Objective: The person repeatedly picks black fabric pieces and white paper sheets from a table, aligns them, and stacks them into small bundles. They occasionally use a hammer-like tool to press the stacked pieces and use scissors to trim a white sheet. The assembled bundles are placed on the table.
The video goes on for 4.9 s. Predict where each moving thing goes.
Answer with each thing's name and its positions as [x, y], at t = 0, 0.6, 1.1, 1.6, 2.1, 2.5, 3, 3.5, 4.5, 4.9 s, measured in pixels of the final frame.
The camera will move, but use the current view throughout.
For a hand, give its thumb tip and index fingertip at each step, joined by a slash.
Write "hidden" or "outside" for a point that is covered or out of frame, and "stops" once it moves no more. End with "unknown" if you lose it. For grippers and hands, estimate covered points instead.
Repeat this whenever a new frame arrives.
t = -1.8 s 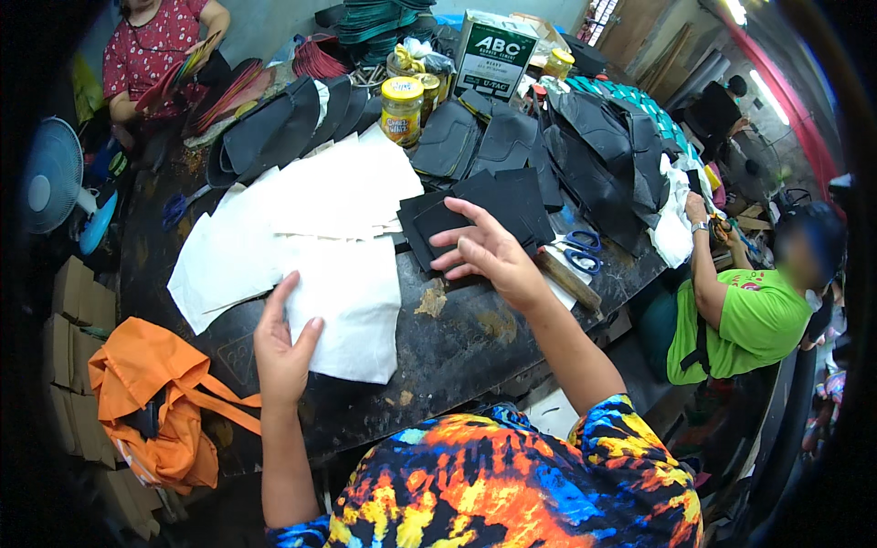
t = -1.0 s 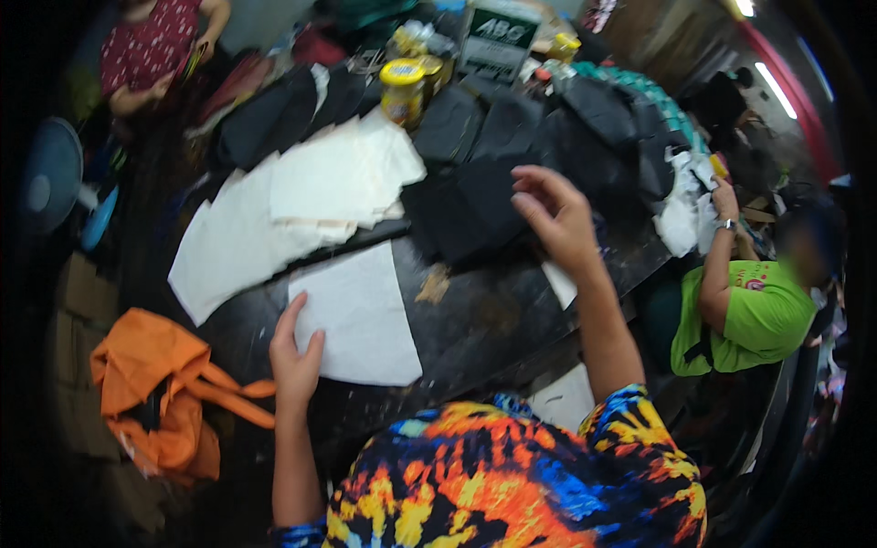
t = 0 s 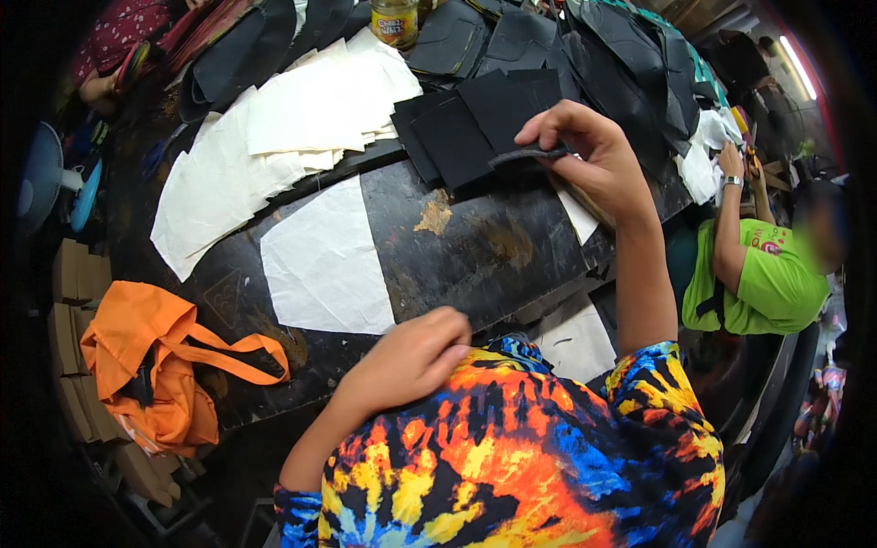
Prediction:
black rectangular piece: [528, 159] [491, 245] [403, 249] [385, 253] [389, 253] [390, 255] [384, 261] [387, 252] stops
white fabric piece: hidden hidden hidden hidden hidden hidden [304, 113] [297, 105] [327, 270] [332, 269]
left hand: [470, 348]/[456, 345] [396, 299]/[399, 283] [378, 300]/[344, 234] [365, 284]/[344, 234] [374, 286]/[356, 232] [385, 292]/[368, 239] [287, 180]/[260, 154] [240, 107]/[261, 69] [297, 286]/[289, 247] [293, 279]/[268, 242]
right hand: [551, 167]/[551, 154] [504, 224]/[486, 194] [429, 252]/[411, 231] [404, 258]/[387, 234] [405, 260]/[388, 235] [403, 239]/[389, 220] [382, 288]/[349, 225] [368, 107]/[345, 76] [389, 250]/[384, 223] [456, 178]/[461, 151]

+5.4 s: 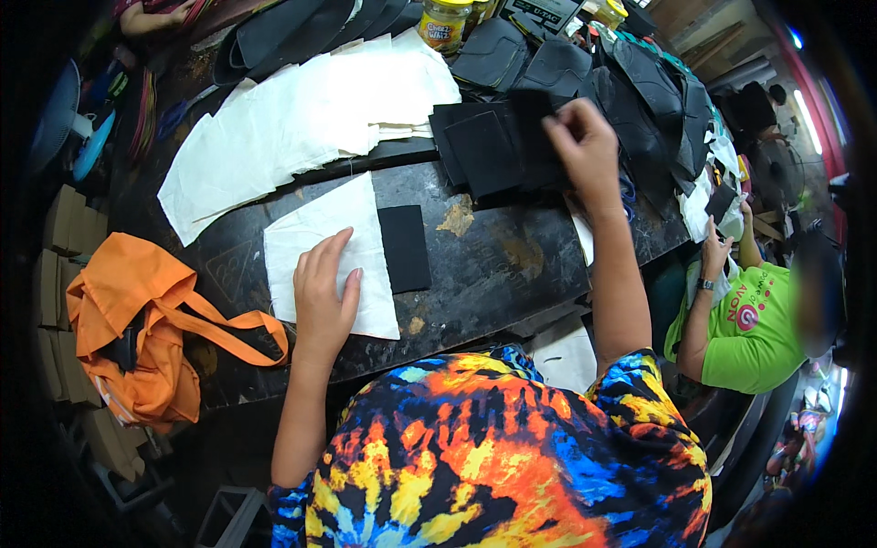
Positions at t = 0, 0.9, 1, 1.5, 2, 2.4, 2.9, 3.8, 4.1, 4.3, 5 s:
black rectangular piece: [537, 134] [399, 248] [399, 247] [400, 249] stops
white fabric piece: hidden hidden hidden hidden [222, 167] [216, 163] [187, 150] [167, 185] [148, 160] [49, 195] [301, 264]
left hand: [354, 273]/[348, 233] [362, 273]/[361, 245] [369, 276]/[361, 246] [386, 286]/[361, 247] [385, 296]/[361, 250] [191, 174]/[169, 171] [141, 141]/[140, 95] [138, 184]/[148, 107] [108, 144]/[102, 88] unknown
right hand: [550, 122]/[566, 117] [408, 268]/[398, 233] [407, 268]/[397, 233] [417, 253]/[409, 219] [391, 281]/[359, 217] [386, 193]/[376, 150] [381, 194]/[367, 158] [315, 197]/[308, 127] [242, 203]/[222, 181] [260, 165]/[251, 133] [374, 165]/[350, 108]

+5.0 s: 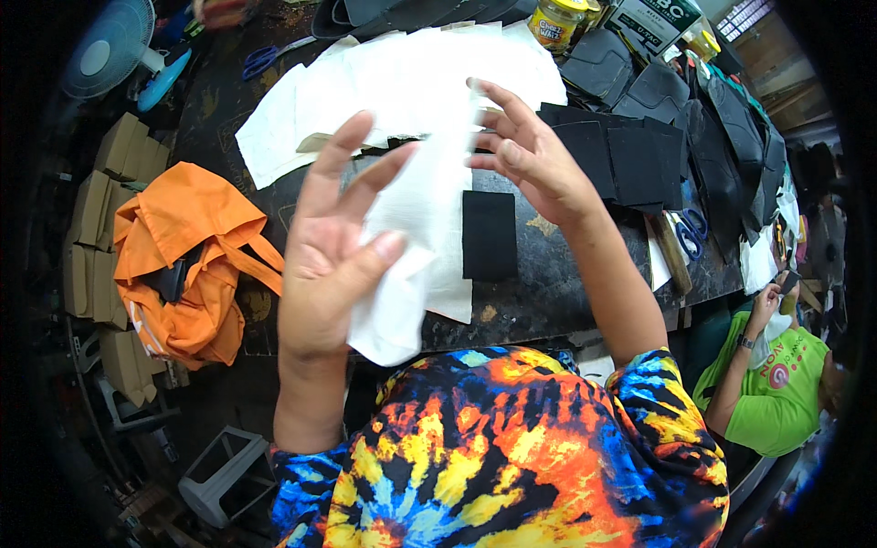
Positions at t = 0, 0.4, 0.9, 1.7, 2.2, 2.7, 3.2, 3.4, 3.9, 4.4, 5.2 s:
white fabric piece: [414, 226] [434, 264] [419, 234] [412, 231] stops
black rectangular piece: hidden [581, 160] [581, 160] [581, 160] [600, 174] [593, 241] [496, 225] [494, 228] [495, 233] stops
left hand: [406, 239]/[364, 117] [387, 288]/[362, 182] [367, 230]/[362, 181] [363, 221]/[356, 174] [419, 246]/[421, 204] [441, 255]/[448, 230] [452, 268]/[452, 253] [452, 268]/[450, 255] [464, 270]/[457, 241] [462, 271]/[461, 242] [288, 81]/[283, 81]
right hand: [500, 147]/[465, 87] [508, 217]/[489, 142] [460, 176]/[455, 126] [582, 157]/[595, 124] [597, 192]/[598, 178] [599, 235]/[603, 202] [504, 223]/[491, 203] [503, 227]/[490, 209] [507, 240]/[492, 219] [482, 229]/[473, 207] [402, 125]/[387, 88]

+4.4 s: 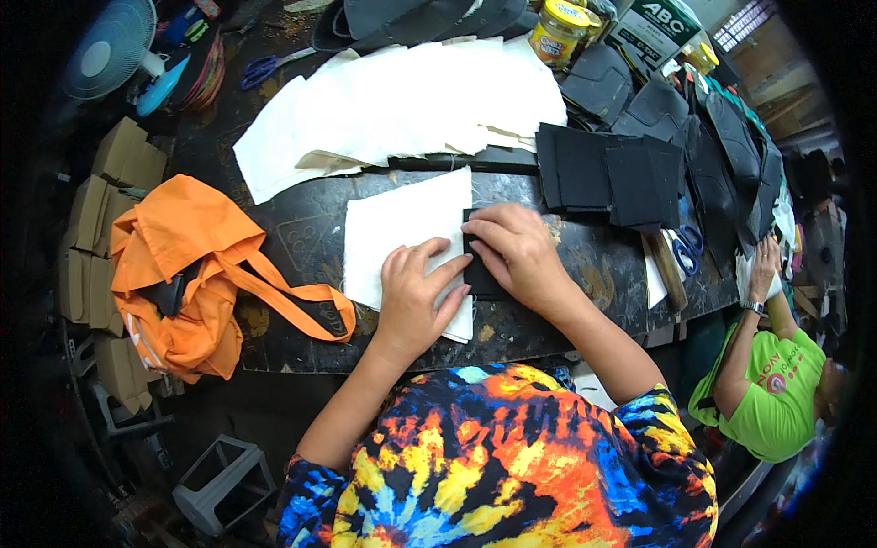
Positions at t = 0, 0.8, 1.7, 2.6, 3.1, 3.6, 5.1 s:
white fabric piece: [349, 116] [332, 114] [441, 269] [412, 251] stops
black rectangular piece: [634, 185] [634, 185] [634, 185] [634, 185] [628, 183] [631, 195] [490, 252]
left hand: [461, 289]/[461, 260] [290, 94]/[285, 93] [368, 217]/[372, 195] [349, 239]/[345, 215] [422, 281]/[416, 227] [444, 304]/[434, 223] [453, 286]/[443, 240]
right hand: [481, 247]/[473, 226] [403, 142]/[389, 105] [532, 122]/[461, 138] [462, 254]/[467, 215] [627, 176]/[633, 144] [639, 183]/[653, 178] [489, 241]/[477, 215]

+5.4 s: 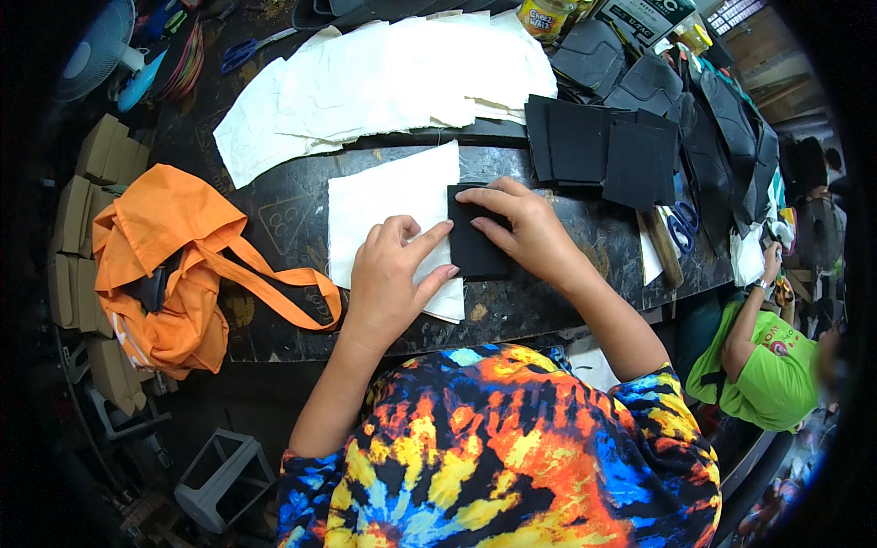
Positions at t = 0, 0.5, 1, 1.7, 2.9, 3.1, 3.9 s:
white fabric piece: hidden [337, 89] [335, 96] [317, 94] [400, 226] stops
black rectangular piece: [634, 164] [634, 164] [634, 164] [634, 164] [633, 169] [626, 165] [515, 223]
left hand: [451, 269]/[448, 224] [333, 126]/[314, 105] [304, 96]/[284, 92] [295, 155]/[317, 14] [341, 242]/[325, 188] [343, 241]/[324, 190] [447, 266]/[442, 208]
right hand: [481, 225]/[469, 199] [456, 255]/[445, 189] [398, 109]/[386, 69] [398, 90]/[403, 50] [633, 162]/[640, 144] [631, 157]/[642, 140] [520, 230]/[511, 191]

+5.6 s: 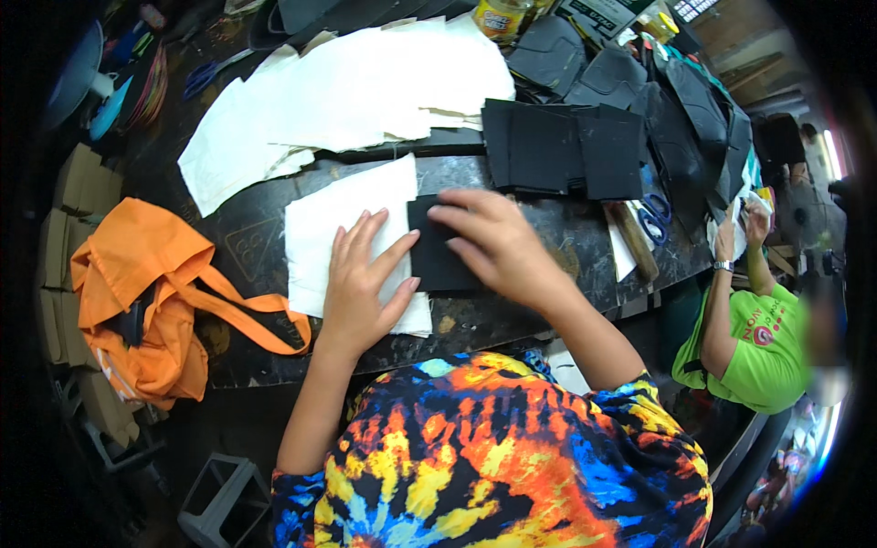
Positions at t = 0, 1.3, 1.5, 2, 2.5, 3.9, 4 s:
white fabric piece: [359, 244] [359, 244] [359, 244] [359, 244] [360, 262] [120, 290] [124, 287]
black rectangular piece: [445, 244] [438, 248] [438, 248] [438, 248] [432, 249] [126, 226] [130, 224]
wooden-handled hammer: [632, 234] [462, 230] [470, 218] [472, 294] [534, 262] [557, 253] [559, 251]
left hand: [412, 280]/[415, 235] [337, 224]/[313, 183] [343, 230]/[321, 190] [344, 228]/[309, 184] [344, 225]/[325, 201] [88, 276]/[76, 275] [93, 277]/[82, 272]
right hand: [471, 238]/[457, 210] [483, 253]/[486, 214] [479, 254]/[482, 217] [493, 311]/[485, 275] [546, 280]/[544, 247] [571, 270]/[578, 241] [570, 270]/[578, 240]

